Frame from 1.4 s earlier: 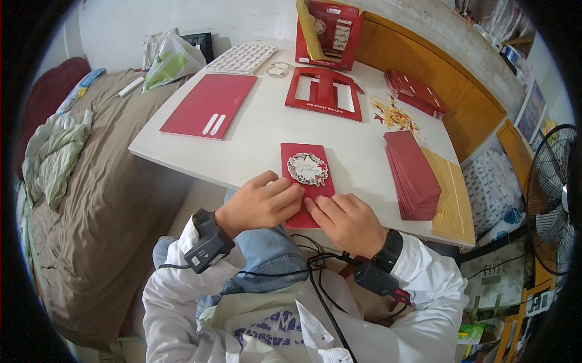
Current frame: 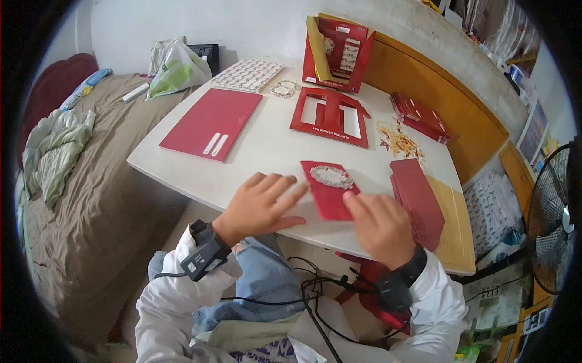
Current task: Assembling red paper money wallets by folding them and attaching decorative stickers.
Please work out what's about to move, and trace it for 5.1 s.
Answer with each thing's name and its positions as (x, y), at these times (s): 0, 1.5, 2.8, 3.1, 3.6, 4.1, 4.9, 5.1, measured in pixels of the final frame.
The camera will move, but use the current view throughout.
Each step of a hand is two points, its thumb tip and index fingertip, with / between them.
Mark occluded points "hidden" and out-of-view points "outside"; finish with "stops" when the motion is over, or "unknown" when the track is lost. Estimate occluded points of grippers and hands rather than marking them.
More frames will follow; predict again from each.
red money wallet with white wreath decoration: (331, 190) (349, 118) (348, 124) (351, 120) (356, 114) (361, 113) (372, 100) (355, 101)
left hand: (299, 218)/(307, 188) (294, 211)/(291, 188) stops
right hand: (360, 215)/(351, 196) (353, 151)/(360, 122) (357, 149)/(355, 143) (365, 139)/(364, 132) (359, 134)/(361, 124) (347, 136)/(356, 112) (379, 113)/(378, 108) (369, 118)/(369, 114)

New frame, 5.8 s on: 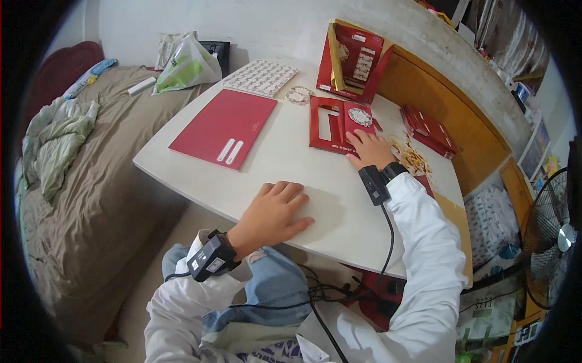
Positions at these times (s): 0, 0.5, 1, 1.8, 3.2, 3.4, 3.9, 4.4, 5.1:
plain red money wallet card: (226, 127) (226, 127) (226, 127) (226, 125) (344, 195) (332, 210) (330, 218) (313, 227) (325, 218)
right hand: (350, 156)/(350, 134) (344, 149)/(348, 129) (335, 192)/(340, 160) (330, 215)/(327, 203) (387, 153)/(395, 144) (387, 169)/(392, 159) (389, 200)/(375, 181) (375, 179)/(366, 187) (355, 207)/(353, 186)

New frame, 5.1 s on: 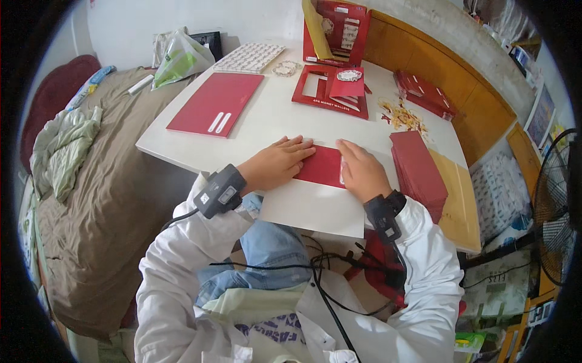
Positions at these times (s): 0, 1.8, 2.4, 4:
left hand: (297, 164)/(313, 148) (280, 210)/(287, 196) (289, 180)/(309, 166) (311, 217)/(325, 169)
right hand: (345, 165)/(341, 145) (365, 223)/(357, 195) (349, 182)/(356, 159) (321, 212)/(327, 177)

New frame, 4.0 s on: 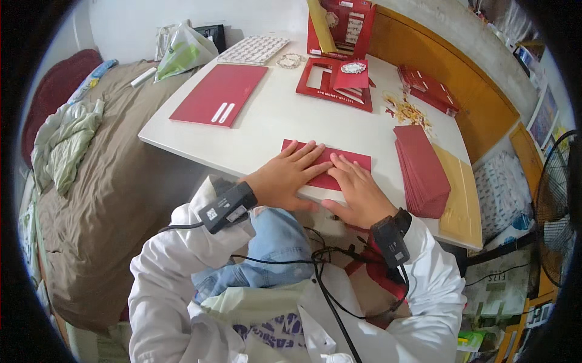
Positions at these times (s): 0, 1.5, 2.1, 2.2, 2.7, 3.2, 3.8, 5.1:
plain red money wallet card: (325, 167) (321, 170) (305, 159) (307, 161) (320, 159) stops
left hand: (313, 208)/(328, 160) (314, 190)/(317, 164) (289, 173)/(302, 149) (288, 174)/(304, 149) stops
right hand: (324, 203)/(331, 168) (336, 219)/(332, 186) (374, 186)/(373, 174) (413, 171)/(412, 163) (465, 207)/(466, 203) (469, 217)/(470, 214) (468, 216)/(469, 214) (471, 212)/(471, 211)

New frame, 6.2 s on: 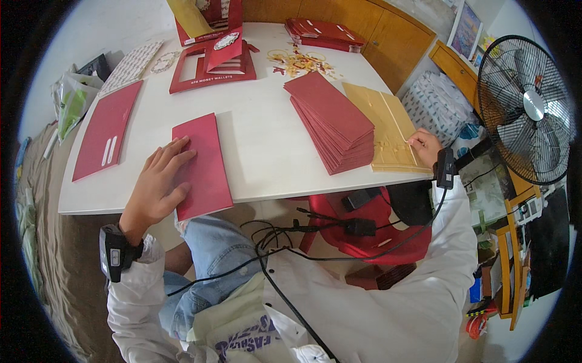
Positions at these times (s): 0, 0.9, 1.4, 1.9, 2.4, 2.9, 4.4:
plain red money wallet card: (201, 166) (201, 166) (201, 166) (201, 166) (201, 166) (201, 166) (214, 160)
small square adhesive foam pad: (406, 142) (390, 111) (233, 138) (216, 147) (212, 157) (223, 168) hidden
left hand: (185, 189)/(189, 152) (190, 173)/(194, 151) (225, 154)/(223, 140) (207, 158)/(200, 145) (207, 165)/(191, 160) (201, 162)/(193, 155) (214, 183)/(208, 158)
right hand: (409, 141)/(410, 143) (391, 111)/(388, 112) (241, 136)/(241, 131) (220, 152)/(218, 144) (216, 165)/(215, 153) (230, 175)/(230, 154) (312, 54)/(314, 54)

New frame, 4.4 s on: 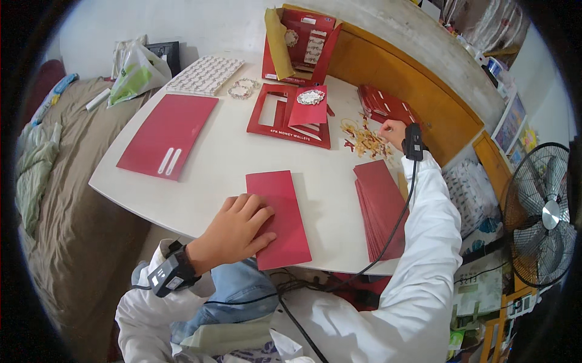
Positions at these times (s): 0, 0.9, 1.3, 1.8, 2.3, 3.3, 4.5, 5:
right hand: (377, 132)/(379, 132) (282, 207)/(282, 201) (279, 207)/(279, 202) (280, 208)/(281, 202) (286, 204)/(282, 197) (282, 199)/(285, 197) (294, 197)/(295, 191) (372, 139)/(375, 136)

